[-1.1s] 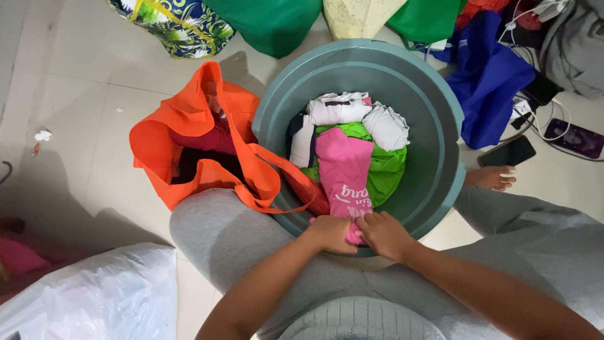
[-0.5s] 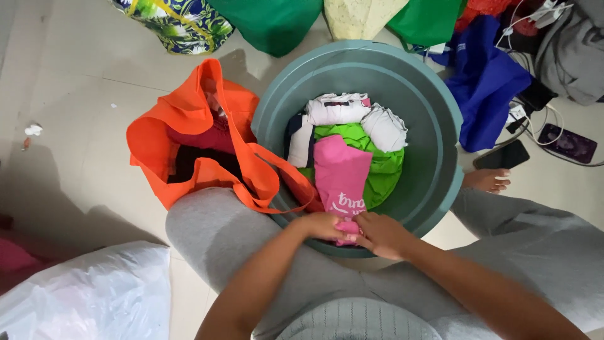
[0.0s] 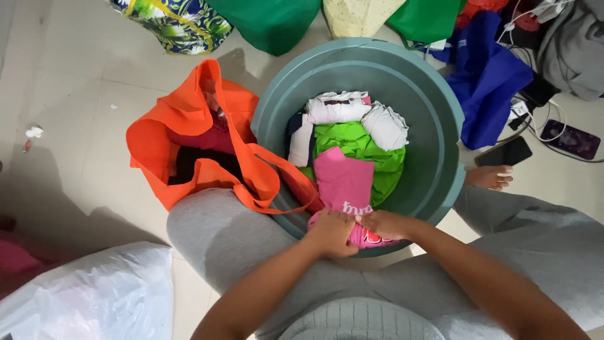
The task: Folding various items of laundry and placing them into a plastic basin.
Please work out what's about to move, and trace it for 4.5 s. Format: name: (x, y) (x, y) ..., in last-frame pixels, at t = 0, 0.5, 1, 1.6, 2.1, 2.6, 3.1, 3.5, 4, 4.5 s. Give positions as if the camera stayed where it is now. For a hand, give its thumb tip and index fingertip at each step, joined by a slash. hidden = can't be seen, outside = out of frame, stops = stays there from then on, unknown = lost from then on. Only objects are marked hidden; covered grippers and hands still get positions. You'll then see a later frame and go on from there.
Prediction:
pink printed shirt: (344, 198) (347, 210) (349, 208) (352, 214) (362, 224) (356, 226) (360, 228) (357, 228) (357, 229) (362, 228)
left hand: (355, 246)/(351, 219) (346, 254)/(343, 232) (347, 248)/(343, 232) (353, 247)/(345, 229) (358, 260)/(356, 211) (349, 251)/(344, 226) (356, 253)/(356, 216) (357, 247)/(354, 223) (347, 254)/(345, 230) (358, 254)/(351, 220)
right hand: (367, 223)/(372, 233) (360, 258)/(351, 230) (358, 264)/(353, 215) (368, 249)/(364, 222) (368, 237)/(364, 227) (362, 252)/(354, 220) (366, 247)/(358, 222) (360, 255)/(356, 225) (358, 257)/(355, 220) (362, 249)/(356, 229)

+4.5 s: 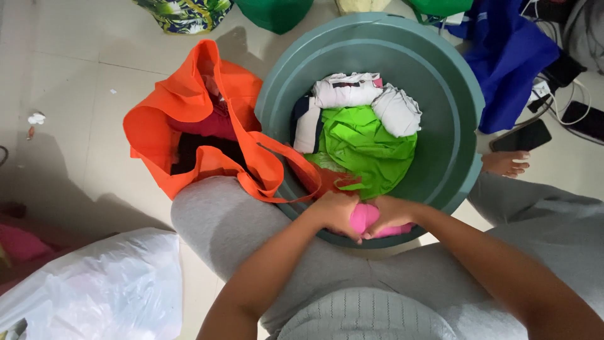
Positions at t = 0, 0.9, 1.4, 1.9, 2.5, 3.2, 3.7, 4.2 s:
pink printed shirt: (365, 218) (378, 227) (369, 208) (366, 151) (327, 198) (331, 156) (224, 156) (213, 145)
orange tote bag: (201, 126) (201, 126) (201, 126) (201, 126) (201, 126) (235, 136) (234, 139) (240, 135)
left hand: (362, 245)/(355, 210) (358, 243)/(366, 201) (363, 223)/(360, 172) (378, 193)/(334, 152) (297, 167)/(287, 153) (205, 199)/(211, 199) (204, 230)/(200, 221) (190, 223)/(190, 216)
right hand: (365, 240)/(359, 219) (365, 226)/(364, 212) (369, 222)/(365, 196) (362, 190)/(393, 152) (341, 217)/(333, 181) (344, 146)/(330, 145) (214, 165)/(208, 134) (238, 166)/(219, 148)

